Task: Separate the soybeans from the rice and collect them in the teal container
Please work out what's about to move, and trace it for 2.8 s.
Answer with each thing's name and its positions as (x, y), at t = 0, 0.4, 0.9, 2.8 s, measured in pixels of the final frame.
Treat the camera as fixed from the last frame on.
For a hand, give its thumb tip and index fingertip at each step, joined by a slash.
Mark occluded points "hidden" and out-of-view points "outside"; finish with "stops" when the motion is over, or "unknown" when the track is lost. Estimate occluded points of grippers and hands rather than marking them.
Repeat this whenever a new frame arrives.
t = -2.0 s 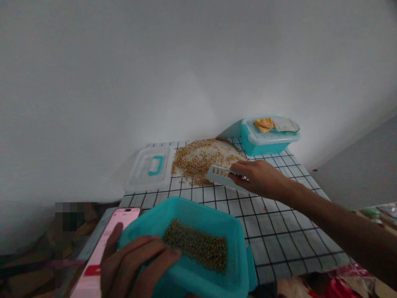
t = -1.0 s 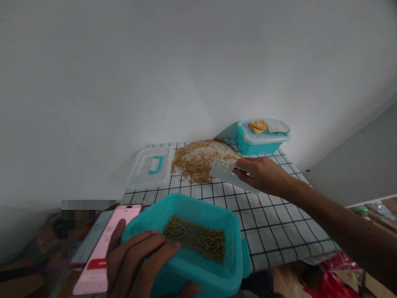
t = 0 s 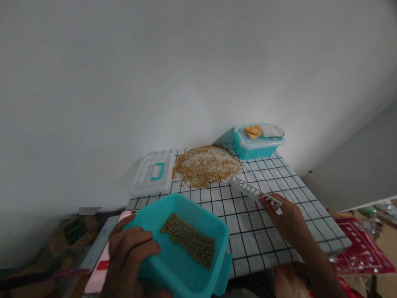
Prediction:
open teal container with soybeans: (180, 243) (183, 243) (185, 242) (187, 255)
white slotted plastic scraper: (254, 194) (238, 183) (239, 193) (257, 191)
left hand: (170, 293)/(157, 251) (177, 269)/(158, 235) (196, 242)/(178, 217) (135, 281)/(114, 269)
right hand: (265, 202)/(261, 202) (248, 193)/(246, 198) (250, 198)/(245, 200) (268, 198)/(265, 194)

